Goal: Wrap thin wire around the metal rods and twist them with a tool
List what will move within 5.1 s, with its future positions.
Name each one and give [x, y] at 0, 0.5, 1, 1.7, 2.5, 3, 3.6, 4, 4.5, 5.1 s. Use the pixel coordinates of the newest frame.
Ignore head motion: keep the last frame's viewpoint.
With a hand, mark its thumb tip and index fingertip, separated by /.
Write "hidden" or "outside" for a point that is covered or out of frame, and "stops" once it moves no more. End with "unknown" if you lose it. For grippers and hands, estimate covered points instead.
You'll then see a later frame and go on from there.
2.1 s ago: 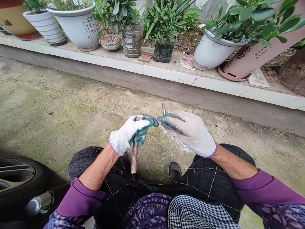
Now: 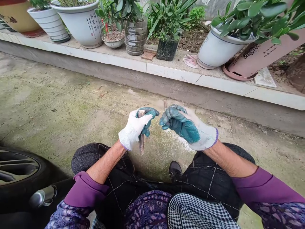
brown rod with wire coil: [141, 133] [143, 134] [127, 127] [123, 126] [103, 123] [102, 125] [149, 130] [147, 115] [170, 115] [168, 105]
thin silver wire: [158, 121] [151, 116] [157, 95] [172, 97] [166, 100] [156, 106] [151, 114] [142, 108] [161, 109] [161, 102]
left hand: [156, 116]/[157, 114] [150, 109]/[152, 109] [126, 100]/[129, 99] [131, 104]/[132, 102] [80, 93]/[79, 92] [86, 93]/[85, 94] [159, 100]/[159, 101] [142, 88]/[143, 93] [154, 94]/[153, 97] [162, 109]/[159, 103]
right hand: [170, 111]/[168, 118] [160, 131]/[153, 118] [187, 101]/[183, 100] [201, 97]/[197, 96] unknown

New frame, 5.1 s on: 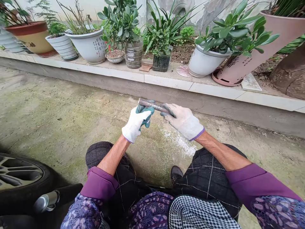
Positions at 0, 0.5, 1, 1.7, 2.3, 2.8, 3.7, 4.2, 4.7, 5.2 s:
brown rod with wire coil: [161, 109] [165, 115] [167, 118] [162, 113] [168, 120] [173, 129] [171, 132] [173, 121] [171, 122] [173, 115]
thin silver wire: [155, 107] [154, 107] [156, 110] [154, 110] [159, 114] [165, 129] [162, 131] [164, 121] [161, 118] [163, 110]
left hand: [155, 112]/[153, 107] [157, 113]/[158, 108] [159, 116]/[159, 110] [159, 114]/[156, 113] [158, 120]/[156, 120] [162, 134]/[161, 134] [160, 130]/[162, 130] [162, 126]/[161, 127] [161, 123]/[157, 126] [159, 125]/[160, 124]
right hand: [163, 114]/[161, 109] [161, 116]/[159, 118] [162, 116]/[159, 121] [161, 118]/[161, 117] [168, 119]/[164, 125] [172, 132]/[174, 133] [171, 135]/[169, 139] [170, 124]/[172, 125] [165, 122]/[167, 125] [172, 114]/[167, 117]

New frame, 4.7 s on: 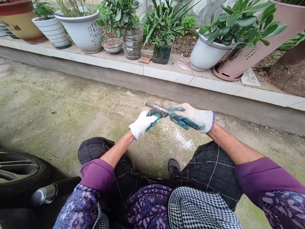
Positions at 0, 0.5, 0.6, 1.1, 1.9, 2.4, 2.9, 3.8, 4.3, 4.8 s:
brown rod with wire coil: [172, 115] [174, 109] [173, 106] [172, 113] [170, 112] [167, 112] [167, 113] [173, 135] [168, 118] [170, 119]
thin silver wire: [161, 111] [164, 103] [164, 100] [162, 107] [162, 112] [160, 113] [159, 113] [163, 136] [162, 118] [159, 114]
left hand: [161, 117]/[157, 120] [159, 118]/[160, 118] [159, 115]/[160, 116] [155, 114]/[156, 114] [161, 123]/[163, 124] [162, 123]/[162, 125] [160, 125]/[162, 127] [162, 126]/[161, 125] [160, 121]/[158, 123] [159, 120]/[158, 118]
right hand: [166, 115]/[167, 119] [174, 107]/[168, 110] [172, 103]/[167, 106] [170, 111]/[165, 116] [170, 113]/[171, 114] [168, 114]/[169, 116] [167, 114]/[168, 117] [170, 137]/[171, 139] [166, 120]/[168, 121] [165, 118]/[164, 122]

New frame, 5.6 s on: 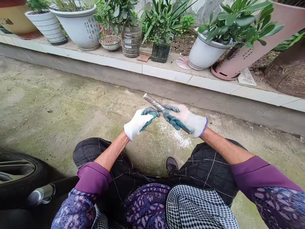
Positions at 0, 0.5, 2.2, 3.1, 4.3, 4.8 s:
brown rod with wire coil: [167, 113] hidden [166, 108] [171, 120] [164, 103] [176, 128]
thin silver wire: [158, 107] [164, 126] [159, 108] [164, 121] [158, 104] [166, 129]
left hand: [156, 115]/[156, 116] [157, 126]/[157, 128] [160, 118]/[160, 119] [159, 125]/[159, 126] [160, 115]/[160, 114] [162, 127]/[162, 127]

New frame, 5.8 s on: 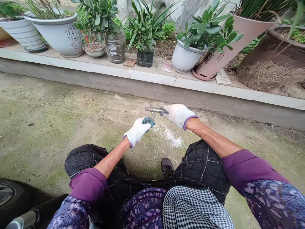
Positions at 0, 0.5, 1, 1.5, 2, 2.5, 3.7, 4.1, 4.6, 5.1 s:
brown rod with wire coil: [164, 111] [160, 108] [162, 123] [158, 110] [159, 119] [163, 119] [161, 111] [124, 121] [109, 118] [124, 120]
thin silver wire: [154, 112] [151, 105] [155, 125] [151, 111] [150, 117] [156, 119] [151, 105] [119, 111] [127, 110] [137, 113]
left hand: [154, 124]/[153, 124] [148, 120]/[148, 121] [148, 126]/[149, 126] [151, 121]/[152, 120] [146, 119]/[145, 120] [153, 125]/[153, 126] [143, 116]/[143, 109] [127, 106]/[125, 106] [117, 101]/[121, 105] [135, 124]/[134, 116]
right hand: [163, 114]/[164, 113] [155, 111]/[155, 112] [162, 128]/[163, 128] [156, 112]/[157, 110] [153, 124]/[153, 124] [161, 123]/[164, 123] [157, 114]/[155, 114] [128, 116]/[126, 115] [131, 113]/[130, 116] [145, 118]/[143, 121]

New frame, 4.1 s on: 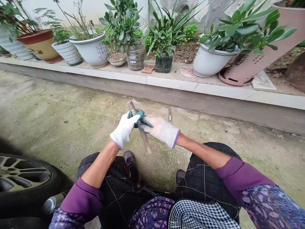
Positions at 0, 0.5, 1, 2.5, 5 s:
brown rod with wire coil: [140, 127] [127, 123] [140, 125] hidden [60, 134]
thin silver wire: [136, 116] [143, 116] [153, 120] [171, 125] [90, 126]
left hand: [143, 113]/[141, 112] [135, 108]/[138, 111] [150, 130]/[150, 122] unknown
right hand: [143, 123]/[142, 121] [147, 120]/[146, 123] [161, 126]/[158, 129] [179, 125]/[178, 128] [166, 127]/[167, 126]

